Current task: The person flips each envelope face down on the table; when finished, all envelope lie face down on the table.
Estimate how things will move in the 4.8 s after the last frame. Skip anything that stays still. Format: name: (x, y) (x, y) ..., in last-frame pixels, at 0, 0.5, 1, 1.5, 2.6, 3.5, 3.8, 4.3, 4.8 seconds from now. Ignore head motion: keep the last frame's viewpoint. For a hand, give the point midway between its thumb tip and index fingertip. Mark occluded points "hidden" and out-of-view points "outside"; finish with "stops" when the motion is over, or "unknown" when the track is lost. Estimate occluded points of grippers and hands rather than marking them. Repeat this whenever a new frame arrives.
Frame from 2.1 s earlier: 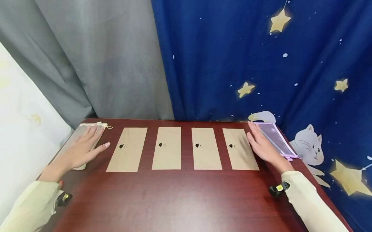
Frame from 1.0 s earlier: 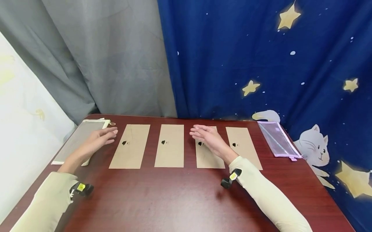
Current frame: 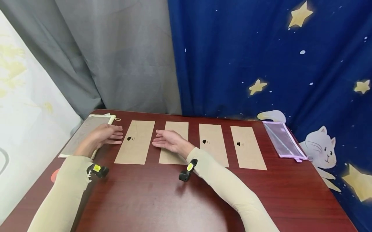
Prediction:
brown paper envelope with black emblem: (135, 142) (135, 142) (136, 140) (137, 133) (139, 128) (135, 129) (134, 130) (134, 130) (137, 122)
left hand: (117, 128) (118, 128) (121, 131) (122, 129) (122, 123) (122, 118) (122, 117) (122, 116) (125, 113)
right hand: (153, 133) (151, 131) (147, 135) (149, 131) (151, 128) (145, 133) (147, 133) (125, 132) (123, 134)

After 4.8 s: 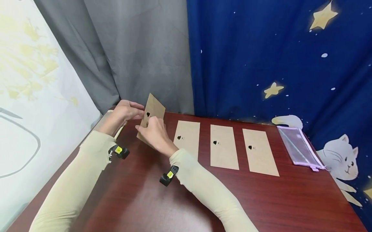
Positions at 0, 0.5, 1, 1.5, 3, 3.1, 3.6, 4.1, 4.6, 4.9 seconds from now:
brown paper envelope with black emblem: (151, 119) (148, 118) (151, 116) (153, 120) (154, 131) (153, 132) (152, 134) (153, 134) stops
left hand: (140, 110) (146, 110) (140, 120) (142, 118) (139, 124) (139, 125) (139, 129) (140, 129) (143, 127) (160, 123)
right hand: (138, 130) (149, 130) (152, 124) (153, 126) (165, 127) (164, 129) (162, 132) (165, 133) (169, 130) (187, 123)

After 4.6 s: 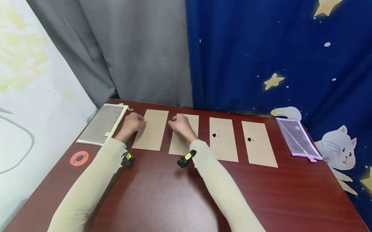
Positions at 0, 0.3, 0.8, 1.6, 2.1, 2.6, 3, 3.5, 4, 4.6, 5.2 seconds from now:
brown paper envelope with black emblem: (184, 134) (184, 134) (184, 134) (184, 132) (185, 120) (187, 118) (184, 118) (183, 120) (185, 119) (181, 119) (182, 114)
left hand: (140, 122) (158, 118) (172, 117) (171, 117) (170, 108) (171, 105) (172, 102) (175, 102) (177, 101) (180, 98) (171, 113)
right hand: (168, 125) (185, 117) (199, 126) (195, 128) (196, 118) (197, 117) (193, 122) (191, 124) (176, 123) (183, 125) (186, 118)

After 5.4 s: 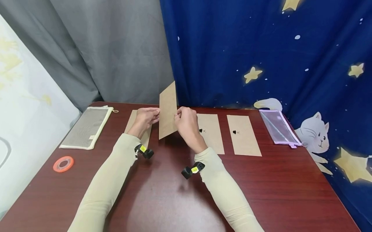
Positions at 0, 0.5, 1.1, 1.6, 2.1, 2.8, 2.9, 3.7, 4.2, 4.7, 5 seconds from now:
brown paper envelope with black emblem: (168, 111) (170, 111) (173, 115) (173, 123) (174, 128) stops
left hand: (156, 110) (153, 106) (156, 109) (157, 118) (158, 125) (158, 126) (158, 125) (186, 119) (189, 120) (192, 122) (192, 121)
right hand: (172, 115) (179, 107) (183, 113) (183, 122) (183, 127) (184, 131) (184, 128) (227, 122) (221, 121) (218, 125) (218, 125)

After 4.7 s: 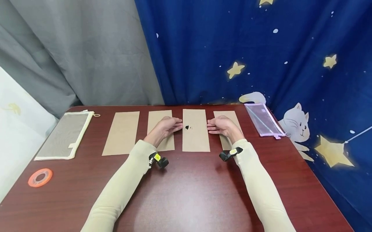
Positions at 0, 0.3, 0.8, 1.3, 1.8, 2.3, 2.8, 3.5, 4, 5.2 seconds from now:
brown paper envelope with black emblem: (195, 130) (195, 129) (196, 122) (195, 114) (192, 114) (189, 116) (188, 117) (190, 117) (187, 114) (189, 112)
left hand: (178, 121) (179, 120) (180, 116) (177, 108) (177, 103) (179, 102) (182, 103) (183, 102) (184, 101) (174, 109)
right hand: (205, 122) (204, 123) (205, 118) (205, 109) (200, 114) (193, 120) (190, 122) (182, 120) (183, 122) (196, 116)

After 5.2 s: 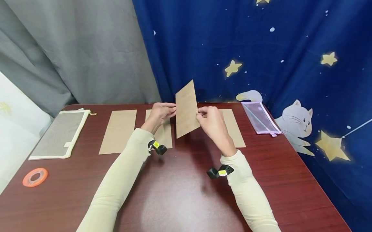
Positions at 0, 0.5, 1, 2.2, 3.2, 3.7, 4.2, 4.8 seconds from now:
brown paper envelope with black emblem: (187, 110) (187, 110) (189, 114) (193, 129) stops
brown paper envelope with black emblem: (227, 128) (227, 128) (227, 128) (227, 128) (227, 128) (227, 128) (228, 125) (231, 119)
left hand: (172, 108) (168, 102) (171, 108) (177, 124) (206, 121) (213, 122) (215, 125) (215, 116)
right hand: (194, 113) (196, 106) (198, 110) (200, 126) (234, 117) (238, 121) (236, 122) (240, 117)

